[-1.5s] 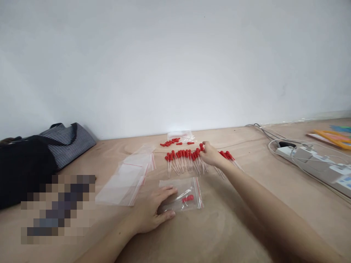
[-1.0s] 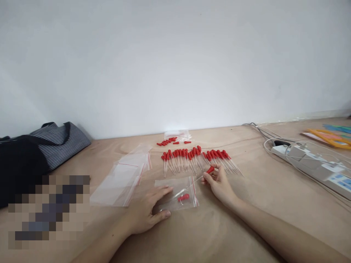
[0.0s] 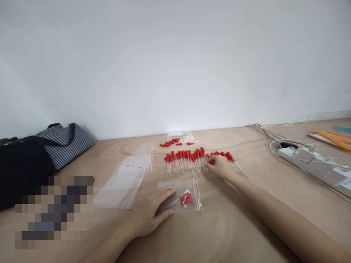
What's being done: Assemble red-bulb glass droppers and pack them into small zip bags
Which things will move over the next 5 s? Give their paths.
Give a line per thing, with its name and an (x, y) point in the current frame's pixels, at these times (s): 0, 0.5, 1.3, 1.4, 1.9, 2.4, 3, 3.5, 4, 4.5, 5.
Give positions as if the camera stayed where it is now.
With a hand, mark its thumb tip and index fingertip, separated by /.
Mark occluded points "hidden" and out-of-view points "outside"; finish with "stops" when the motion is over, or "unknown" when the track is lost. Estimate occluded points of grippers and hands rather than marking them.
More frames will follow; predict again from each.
red-bulb glass dropper: hidden hidden (215, 177) (214, 177) (214, 178) (192, 196) (188, 196) hidden hidden hidden hidden
red-bulb glass dropper: hidden hidden hidden hidden hidden hidden hidden hidden hidden (216, 174) (203, 184)
right hand: (208, 165)/(209, 169) (197, 158)/(196, 156) (213, 175)/(216, 166) (215, 173)/(216, 169) (215, 175)/(218, 176) (197, 197)/(196, 194) (192, 193)/(195, 198) (208, 157)/(208, 159) (202, 148)/(202, 148) (224, 160)/(220, 163) (213, 176)/(212, 177)

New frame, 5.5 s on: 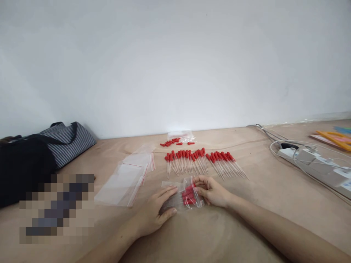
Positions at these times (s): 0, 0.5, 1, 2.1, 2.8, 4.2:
red-bulb glass dropper: hidden hidden hidden (216, 173) (189, 186) (184, 190)
right hand: (191, 190)/(192, 188) (193, 190)/(194, 199) (204, 153)/(206, 155) (219, 168)/(222, 169) (194, 184)/(195, 184) (195, 186)/(194, 187)

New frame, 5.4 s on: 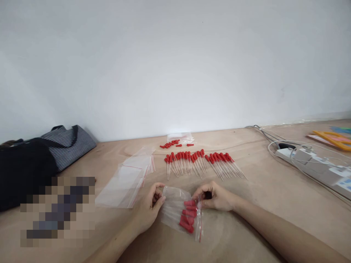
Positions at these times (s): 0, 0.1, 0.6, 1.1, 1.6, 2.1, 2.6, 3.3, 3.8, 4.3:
clear zip bag: (180, 212) (179, 211) (162, 197) (160, 192) (162, 179) (164, 175) stops
left hand: (163, 196)/(165, 188) (162, 195)/(164, 187) (152, 181)/(154, 175) (156, 216)/(162, 217) (161, 196)/(163, 190) (155, 192)/(160, 188) (148, 191)/(157, 189) (159, 190)/(162, 190) (162, 191)/(165, 191) (166, 190)/(168, 191)
right hand: (197, 209)/(193, 203) (196, 213)/(193, 205) (179, 206)/(173, 198) (176, 194)/(177, 195) (177, 182)/(177, 183) (178, 179)/(176, 181) (178, 181)/(179, 184) (176, 184)/(180, 187) (173, 187)/(177, 190) (171, 188)/(174, 190)

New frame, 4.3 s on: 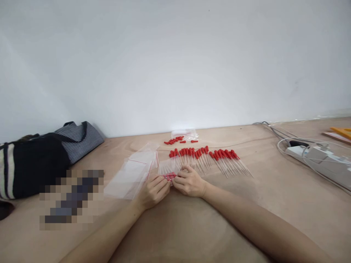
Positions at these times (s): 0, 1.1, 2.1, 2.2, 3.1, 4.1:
clear zip bag: (169, 171) (168, 173) (160, 160) stops
clear zip bag: (127, 180) (127, 180) (127, 180) (127, 180) (175, 197) (173, 198)
left hand: (169, 184)/(171, 186) (158, 186)/(163, 186) (160, 168)/(163, 165) (163, 169)/(162, 162) (191, 230)/(188, 210) (191, 214)/(190, 181)
right hand: (174, 183)/(177, 185) (177, 180)/(176, 181) (191, 185)/(184, 184) (197, 186)/(189, 185) (211, 181)/(204, 181) (197, 198)/(194, 198)

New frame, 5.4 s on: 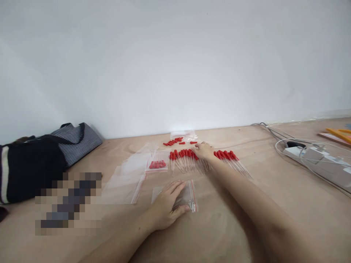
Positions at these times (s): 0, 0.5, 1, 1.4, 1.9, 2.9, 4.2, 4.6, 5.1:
clear zip bag: (174, 197) (174, 197) (175, 198) (180, 200) (186, 197) stops
red-bulb glass dropper: hidden (202, 156) (201, 185) (187, 202) (186, 199) (186, 199) (186, 199) hidden hidden
red-bulb glass dropper: hidden hidden hidden hidden hidden hidden (203, 193) (189, 200) hidden
left hand: (189, 208)/(188, 183) (189, 208)/(189, 184) (190, 208)/(190, 183) (198, 211)/(198, 184) (177, 214)/(180, 188) (178, 214)/(182, 194) stops
right hand: (192, 148)/(194, 148) (201, 143)/(202, 147) (209, 175)/(209, 178) (199, 197)/(196, 196) (210, 172)/(208, 172) (199, 159)/(201, 161) (210, 192)/(207, 185) (196, 201)/(200, 200) (202, 159)/(200, 157)

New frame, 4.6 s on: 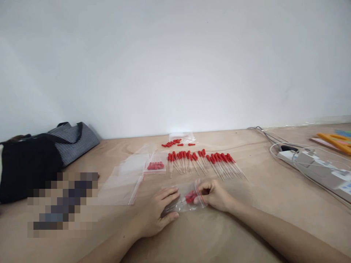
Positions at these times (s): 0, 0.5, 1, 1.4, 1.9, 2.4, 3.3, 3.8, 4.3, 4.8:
red-bulb glass dropper: hidden hidden hidden (215, 179) (192, 202) (189, 204) hidden hidden hidden hidden
red-bulb glass dropper: hidden hidden hidden (193, 162) (193, 162) (193, 162) (193, 162) (203, 168) (216, 175) (205, 178)
left hand: (177, 215)/(182, 195) (176, 215)/(182, 195) (176, 214)/(182, 195) (176, 214)/(181, 194) (176, 214)/(181, 194) (176, 215)/(182, 194) (175, 207)/(180, 191) (174, 209)/(178, 191) (180, 207)/(186, 190) (181, 206)/(183, 182)
right hand: (194, 202)/(197, 201) (200, 161)/(198, 158) (197, 157)/(199, 151) (216, 172)/(220, 166) (203, 202)/(201, 202) (199, 209)/(199, 205) (197, 183)/(199, 183) unknown

